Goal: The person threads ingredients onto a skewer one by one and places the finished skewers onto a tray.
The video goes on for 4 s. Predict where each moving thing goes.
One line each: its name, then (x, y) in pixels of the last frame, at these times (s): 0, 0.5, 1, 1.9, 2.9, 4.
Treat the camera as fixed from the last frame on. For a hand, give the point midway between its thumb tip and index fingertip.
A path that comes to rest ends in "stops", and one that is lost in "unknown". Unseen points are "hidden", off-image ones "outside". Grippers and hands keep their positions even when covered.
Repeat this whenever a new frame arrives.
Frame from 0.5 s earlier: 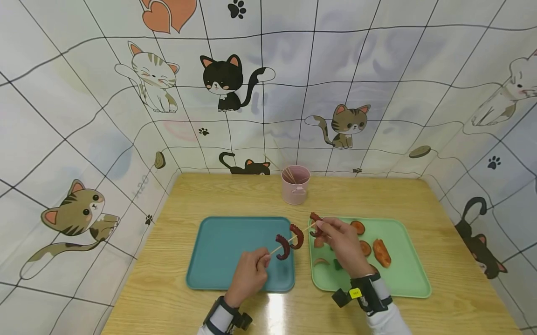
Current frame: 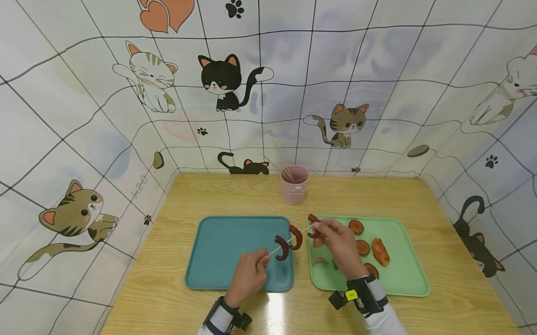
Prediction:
bamboo skewer: (279, 248) (279, 250) (280, 250) (273, 244) (267, 259) (282, 270)
dark red octopus tentacle: (284, 246) (284, 248) (285, 248) (280, 242) (270, 250) (283, 262)
dark red octopus tentacle: (298, 235) (298, 237) (299, 238) (294, 232) (274, 236) (281, 248)
dark red octopus tentacle: (314, 221) (313, 224) (314, 224) (310, 220) (280, 220) (280, 232)
left hand: (268, 263) (268, 266) (269, 266) (264, 258) (269, 273) (287, 281)
right hand: (318, 224) (317, 226) (318, 228) (316, 223) (297, 238) (295, 246)

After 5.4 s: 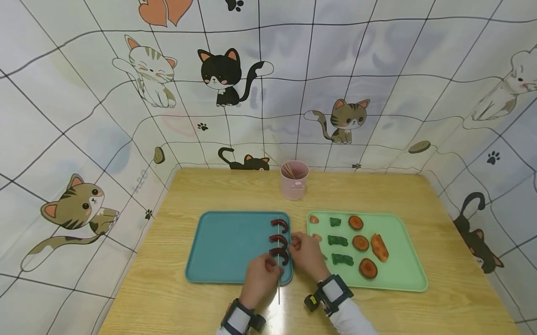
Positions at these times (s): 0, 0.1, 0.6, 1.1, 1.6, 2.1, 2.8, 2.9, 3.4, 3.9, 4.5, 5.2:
bamboo skewer: hidden hidden hidden hidden hidden (306, 173) (311, 170) (314, 169) (322, 168) (332, 178) (302, 223) (292, 236)
left hand: (282, 267) (281, 263) (275, 219) (283, 193) (293, 177) (295, 175) (295, 176) (295, 176) (291, 178) (284, 198) (294, 238) (287, 251)
right hand: (294, 240) (295, 239) (309, 213) (320, 181) (317, 171) (313, 170) (320, 165) (324, 162) (337, 155) (338, 171) (312, 212) (306, 221)

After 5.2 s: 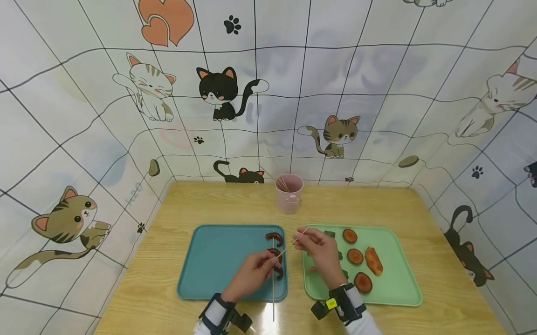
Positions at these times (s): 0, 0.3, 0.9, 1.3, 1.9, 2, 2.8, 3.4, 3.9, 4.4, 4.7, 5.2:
bamboo skewer: (287, 248) (279, 247) (255, 248) (252, 249) (256, 250) (256, 250) (267, 255) (288, 255) stops
orange chicken wing: (373, 261) (373, 261) (373, 261) (372, 261) (371, 260) (370, 259) (355, 228) (328, 217) (318, 220) stops
left hand: (282, 263) (275, 263) (256, 260) (253, 261) (256, 265) (255, 266) (267, 268) (284, 272) stops
right hand: (301, 233) (301, 234) (361, 232) (377, 248) (376, 256) (376, 256) (362, 222) (334, 212) (324, 214) stops

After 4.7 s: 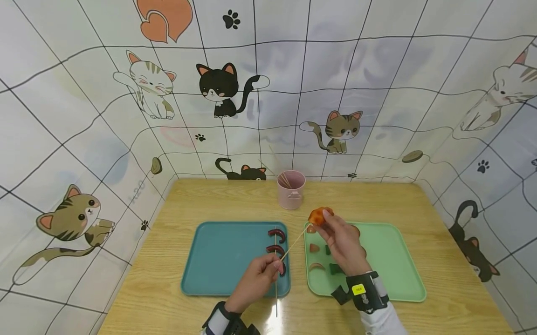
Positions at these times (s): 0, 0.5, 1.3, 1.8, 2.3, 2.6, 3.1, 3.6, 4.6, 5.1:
bamboo skewer: (289, 250) (287, 252) (282, 251) (277, 256) (270, 258) (256, 256) (251, 260) (253, 265) (257, 266) (257, 267)
orange chicken wing: (320, 217) (318, 216) (296, 233) (286, 244) (278, 243) (265, 240) (256, 244) (254, 249) (259, 251) (258, 252)
left hand: (286, 267) (285, 267) (284, 262) (280, 264) (274, 263) (264, 261) (257, 264) (259, 270) (263, 272) (263, 272)
right hand: (326, 211) (326, 212) (301, 228) (291, 239) (289, 238) (293, 239) (294, 247) (293, 252) (291, 256) (291, 256)

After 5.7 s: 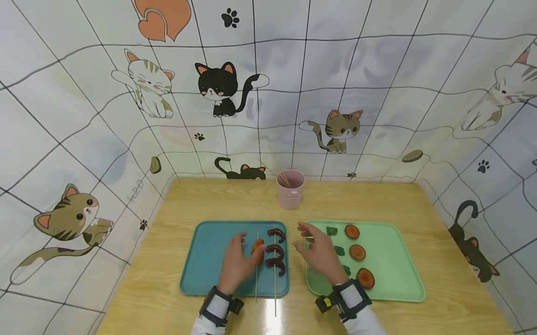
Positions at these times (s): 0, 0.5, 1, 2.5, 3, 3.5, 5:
bamboo skewer: hidden hidden hidden (278, 178) (293, 169) (306, 161) (303, 211)
left hand: (258, 240) (269, 211) (279, 193) (290, 186) (291, 187) (277, 183) (293, 240)
right hand: (299, 233) (311, 197) (301, 178) (288, 175) (298, 163) (313, 150) (297, 226)

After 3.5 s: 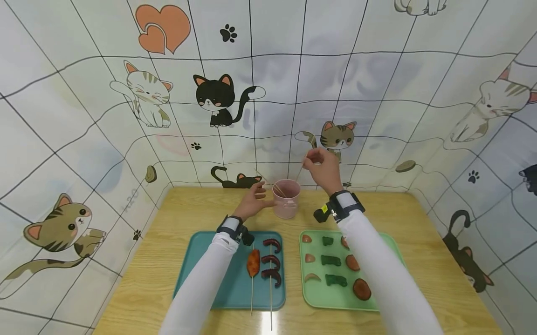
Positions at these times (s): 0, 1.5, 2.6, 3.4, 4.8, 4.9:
bamboo skewer: (301, 169) (299, 219) (291, 232) (277, 231) (276, 235) (279, 237)
small green pepper piece: (327, 240) (327, 240) (327, 240) (328, 240) (321, 228) (320, 226)
left hand: (273, 192) (289, 249) (275, 262) (263, 264) (263, 268) (264, 271)
right hand: (308, 159) (293, 235) (294, 235) (329, 236) (324, 228) (324, 226)

